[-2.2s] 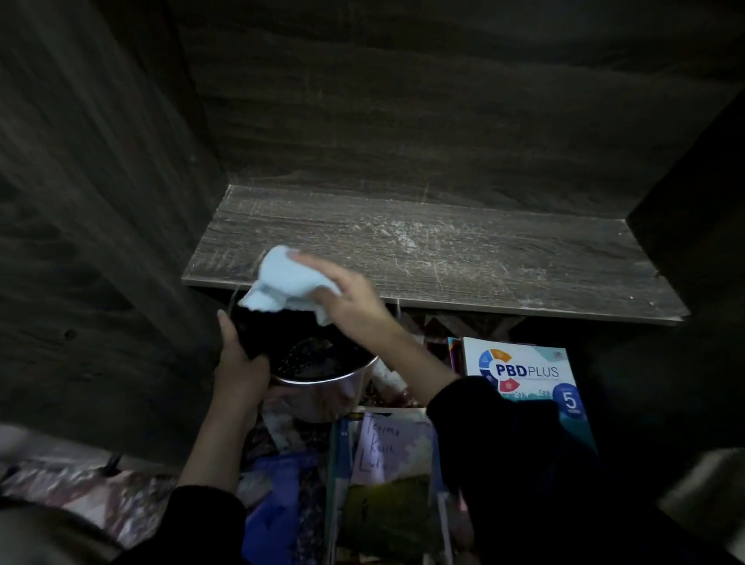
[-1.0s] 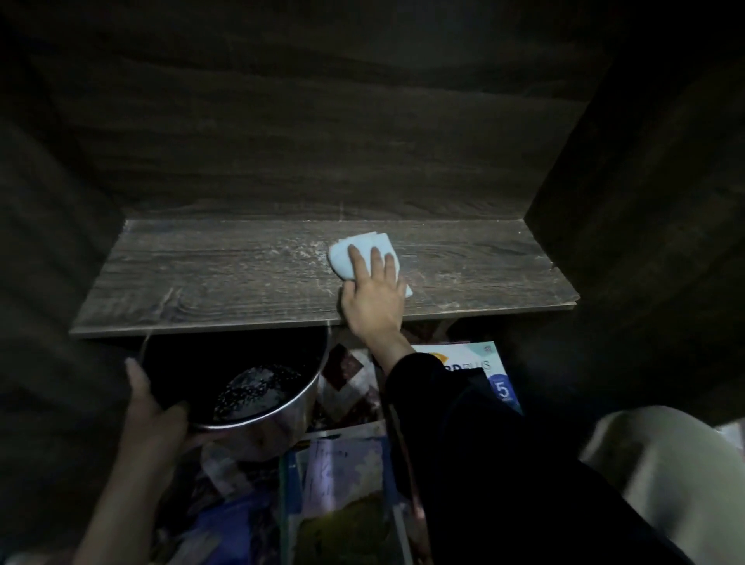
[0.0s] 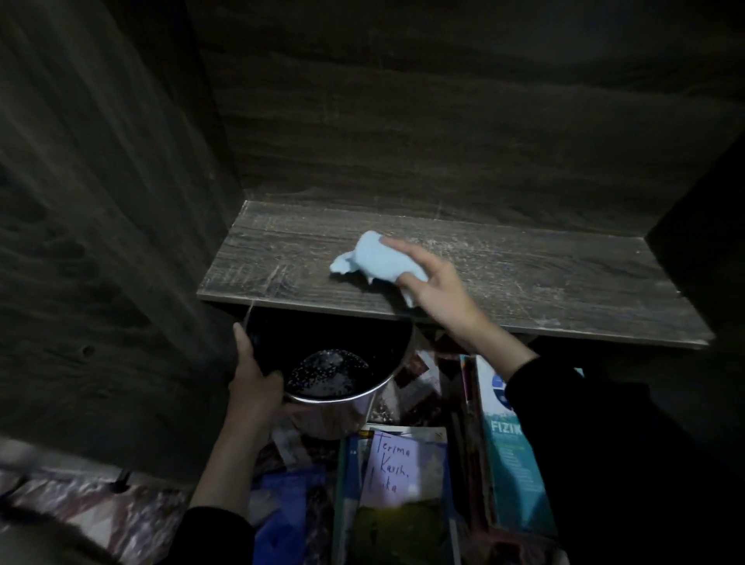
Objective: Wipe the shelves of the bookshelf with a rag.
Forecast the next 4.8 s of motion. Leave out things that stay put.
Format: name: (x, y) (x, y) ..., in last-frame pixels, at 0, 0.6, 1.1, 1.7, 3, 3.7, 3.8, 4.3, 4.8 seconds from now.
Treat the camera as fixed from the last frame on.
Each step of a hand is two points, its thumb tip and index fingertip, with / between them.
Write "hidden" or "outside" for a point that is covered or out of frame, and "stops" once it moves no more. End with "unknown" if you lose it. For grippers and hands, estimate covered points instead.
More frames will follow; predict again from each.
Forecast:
light blue rag: (380, 260) (622, 233) (510, 231) (365, 217) (244, 216) (223, 293) (238, 311) (314, 211) (244, 314)
round metal bin with black interior: (328, 361) (321, 362) (325, 364) hidden (289, 360) (295, 365) (296, 367) (299, 358) (276, 376)
right hand: (397, 278)/(380, 239) (613, 263)/(631, 231) (486, 236)/(505, 228) (341, 233)/(361, 205) (259, 228)/(245, 202) (253, 305)/(211, 285) (276, 315)/(229, 309) (325, 228)/(319, 206) (275, 337)/(246, 310)

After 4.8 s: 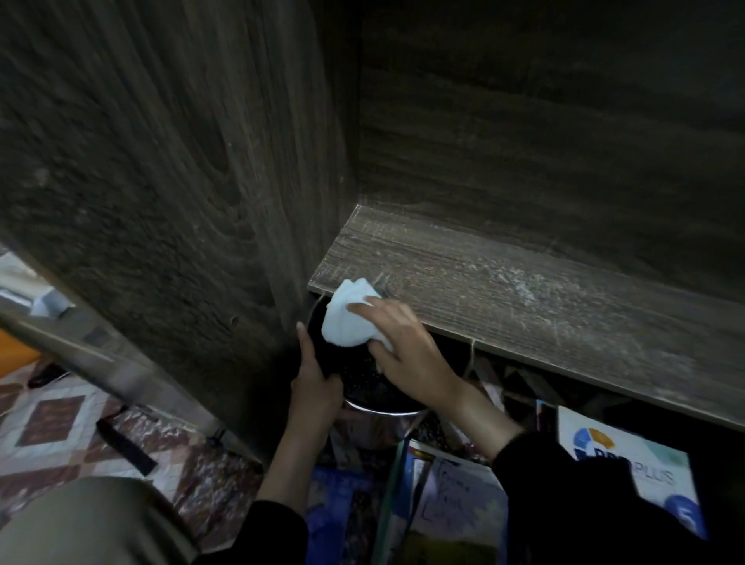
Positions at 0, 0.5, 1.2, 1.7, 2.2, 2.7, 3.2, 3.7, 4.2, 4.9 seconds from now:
light blue rag: (352, 313) (643, 306) (414, 294) (364, 297) (406, 274) (468, 235) (354, 232) (356, 300) (698, 324) (627, 318)
round metal bin with black interior: (367, 379) (396, 369) (375, 373) (438, 371) (390, 371) hidden hidden hidden (390, 372) (384, 372)
left hand: (334, 377)/(297, 312) (342, 378)/(311, 314) (353, 376)/(313, 316) stops
right hand: (376, 341)/(352, 310) (639, 334)/(655, 306) (405, 334)/(403, 307) (374, 339)/(354, 312) (428, 296)/(417, 259) (451, 253)/(468, 229) (365, 254)/(344, 225) (372, 322)/(342, 297) (726, 318)/(740, 288) (569, 325)/(616, 296)

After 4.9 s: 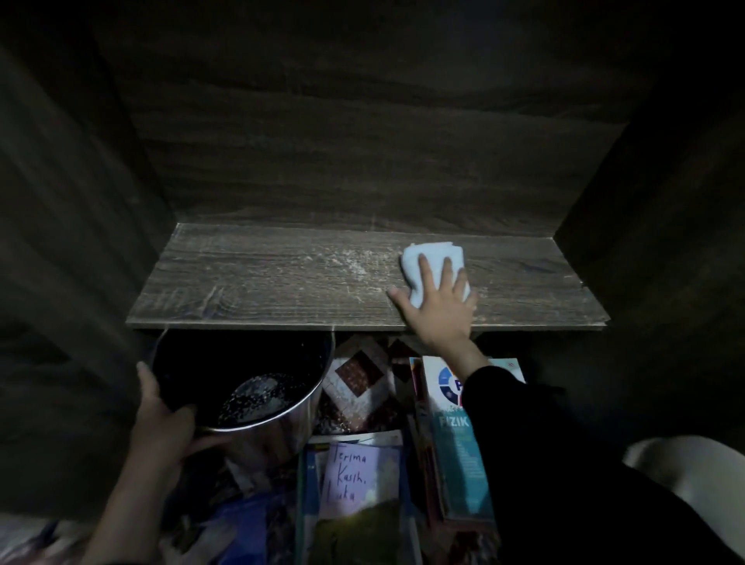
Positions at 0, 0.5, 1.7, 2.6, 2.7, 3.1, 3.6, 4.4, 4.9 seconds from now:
light blue rag: (433, 269) (251, 301) (265, 373) (284, 378) (287, 382) outside outside outside outside
round metal bin with black interior: (242, 384) (227, 386) (228, 391) (234, 387) (231, 393) stops
left hand: (196, 410)/(146, 364) (194, 407)/(144, 361) (211, 429)/(155, 408) (233, 424)/(204, 387) (259, 420)/(244, 362) outside outside outside outside
right hand: (393, 287)/(424, 253) (251, 341)/(235, 297) (278, 401)/(263, 372) (289, 401)/(285, 363) (295, 400)/(290, 363) outside outside outside outside

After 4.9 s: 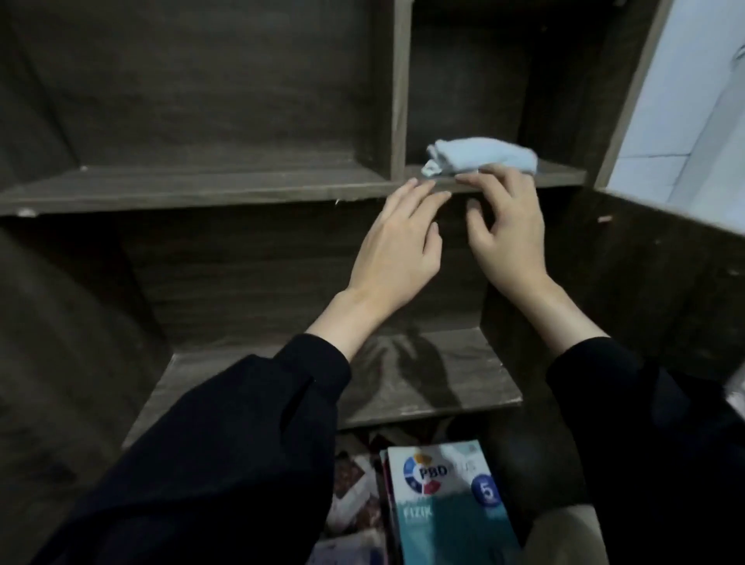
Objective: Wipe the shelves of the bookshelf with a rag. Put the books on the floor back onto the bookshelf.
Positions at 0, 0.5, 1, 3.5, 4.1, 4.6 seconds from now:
bunch of small books with purple and green novel: outside outside outside (264, 501) (166, 328) (143, 332)
left hand: (431, 224)/(440, 189) (324, 449)/(329, 422) outside (258, 482)/(222, 421) (174, 348)/(150, 312) (172, 366)/(142, 338)
right hand: (476, 203)/(464, 176) (375, 439)/(360, 423) outside (241, 507)/(255, 419) (174, 355)/(179, 281) (163, 370)/(175, 339)

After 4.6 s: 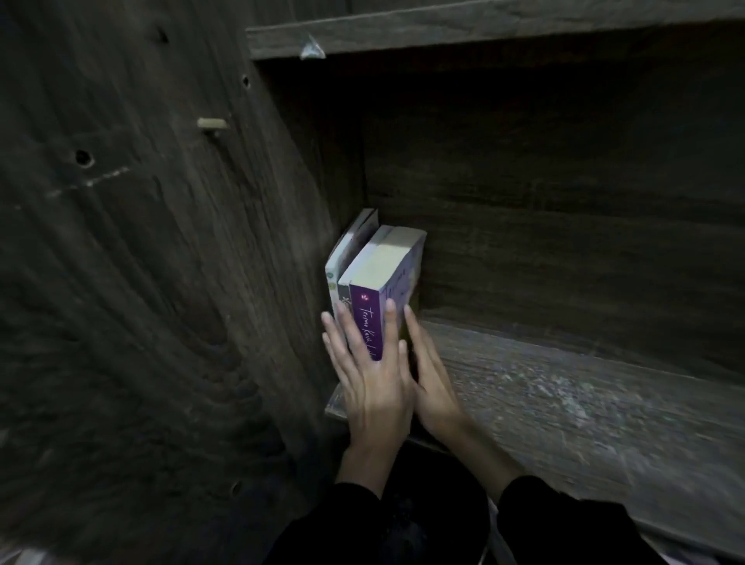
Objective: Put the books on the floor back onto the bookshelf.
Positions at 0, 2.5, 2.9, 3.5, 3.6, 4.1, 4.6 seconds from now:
bunch of small books with purple and green novel: (375, 285) (399, 376) stops

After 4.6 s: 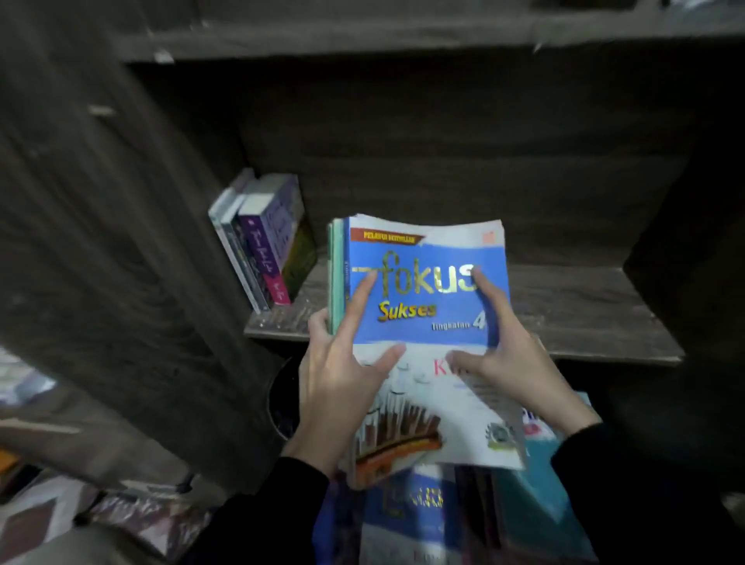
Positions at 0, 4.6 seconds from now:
bunch of blue Fokus textbooks with green books: (425, 344) (280, 238)
bunch of blue Fokus textbooks with pink folder: (412, 518) (413, 554)
left hand: (407, 345)/(371, 272) (412, 545)/(371, 496)
right hand: (446, 356)/(473, 262) (407, 540)/(453, 502)

